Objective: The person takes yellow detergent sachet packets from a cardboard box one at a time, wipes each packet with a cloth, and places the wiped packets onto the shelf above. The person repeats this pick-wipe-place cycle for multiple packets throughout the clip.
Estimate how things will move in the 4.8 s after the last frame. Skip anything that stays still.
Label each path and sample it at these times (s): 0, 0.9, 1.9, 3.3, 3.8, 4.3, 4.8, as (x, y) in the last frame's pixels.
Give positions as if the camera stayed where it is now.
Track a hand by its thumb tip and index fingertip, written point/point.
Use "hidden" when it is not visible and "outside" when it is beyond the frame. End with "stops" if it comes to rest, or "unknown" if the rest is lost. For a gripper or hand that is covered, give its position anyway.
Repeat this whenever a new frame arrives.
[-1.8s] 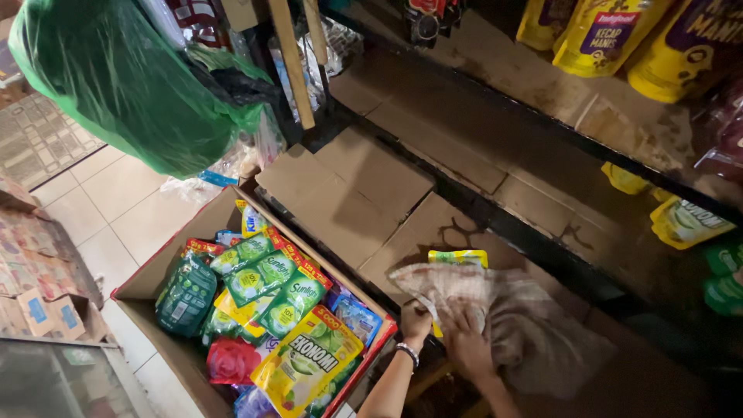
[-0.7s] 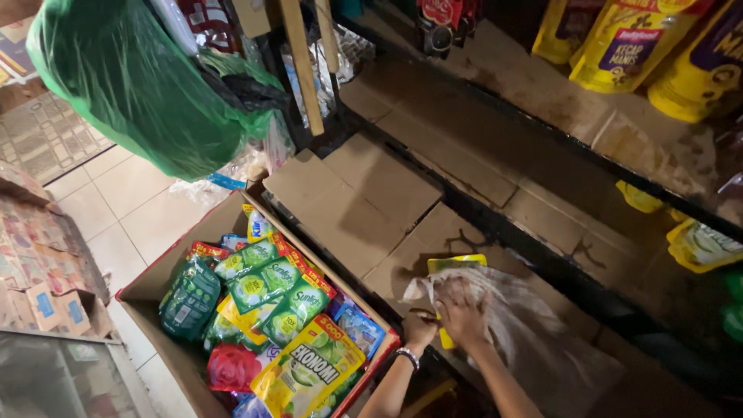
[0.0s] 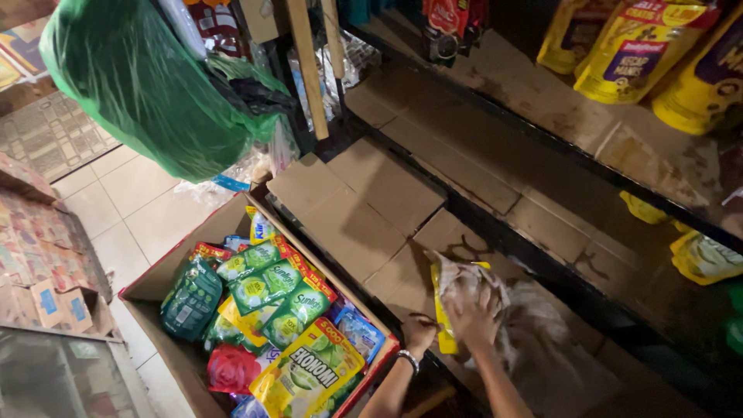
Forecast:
yellow Ekonomi detergent pouch: (453, 304) (461, 304) (485, 333) (546, 286) (603, 264) (618, 246) (625, 247)
beige wiping cloth: (522, 334) (547, 388) (531, 385) stops
left hand: (441, 319)/(441, 320) (442, 307)/(441, 312) (458, 306)/(450, 299) (507, 267)/(507, 264) (558, 241)/(563, 241) (577, 220)/(579, 217) (594, 255)/(579, 227)
right hand: (444, 298)/(464, 272) (503, 385)/(510, 367) (496, 327)/(485, 324) (562, 326)/(556, 323) (610, 302)/(609, 299) (637, 276)/(638, 274) (616, 277)/(638, 270)

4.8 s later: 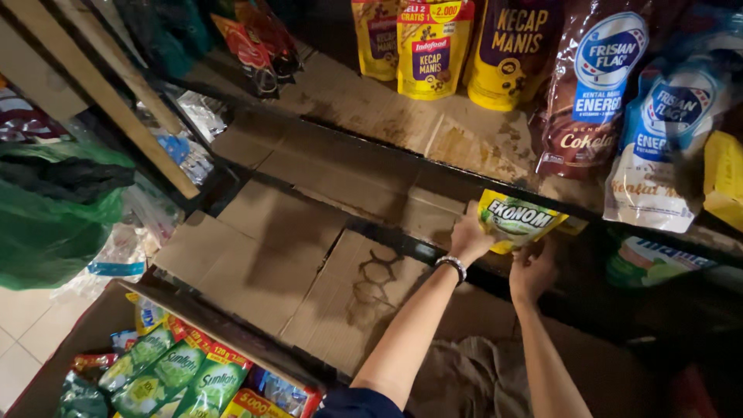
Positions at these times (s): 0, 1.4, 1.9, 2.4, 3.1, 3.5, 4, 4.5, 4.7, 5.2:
yellow Ekonomi detergent pouch: (518, 217) hidden hidden hidden (512, 189) stops
yellow Ekonomi detergent pouch: (253, 410) (253, 410) (253, 410) (253, 410) (253, 410) (253, 410) (253, 410) (253, 410) (253, 410) outside
left hand: (500, 230)/(481, 208) (495, 193)/(485, 182) (504, 195)/(495, 188) (488, 231)/(485, 223) (451, 265)/(450, 240) (441, 285)/(441, 262) (412, 315)/(411, 305) (329, 355)/(328, 353) (304, 373)/(302, 369) outside/(246, 416)
right hand: (525, 244)/(540, 232) (521, 250)/(532, 248) (518, 255)/(542, 242) (518, 246)/(535, 237) (505, 248)/(514, 237) (500, 248)/(509, 232) (428, 290)/(432, 270) (328, 353)/(318, 338) (302, 382)/(291, 361) (308, 387)/(312, 363)

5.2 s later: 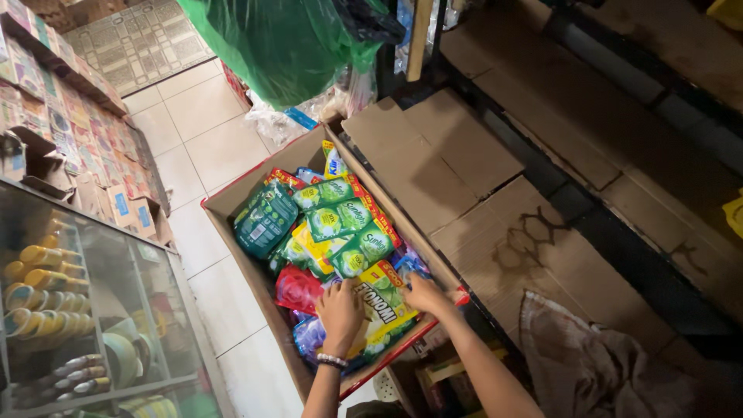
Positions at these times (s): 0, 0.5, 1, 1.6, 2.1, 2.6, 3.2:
yellow Ekonomi detergent pouch: (377, 307) (377, 314) (373, 299) (388, 279) (420, 255) (467, 255) (523, 274)
left hand: (360, 293)/(352, 282) (363, 288)/(349, 290) (352, 287)/(352, 285) (356, 270)/(358, 282) (383, 249)/(397, 245) (434, 246)/(444, 249) (514, 281)/(500, 257)
right hand: (398, 290)/(406, 273) (410, 294)/(415, 290) (400, 263)/(404, 265) (436, 259)/(415, 255) (453, 268)/(439, 264) (494, 272)/(471, 266) (540, 298)/(520, 291)

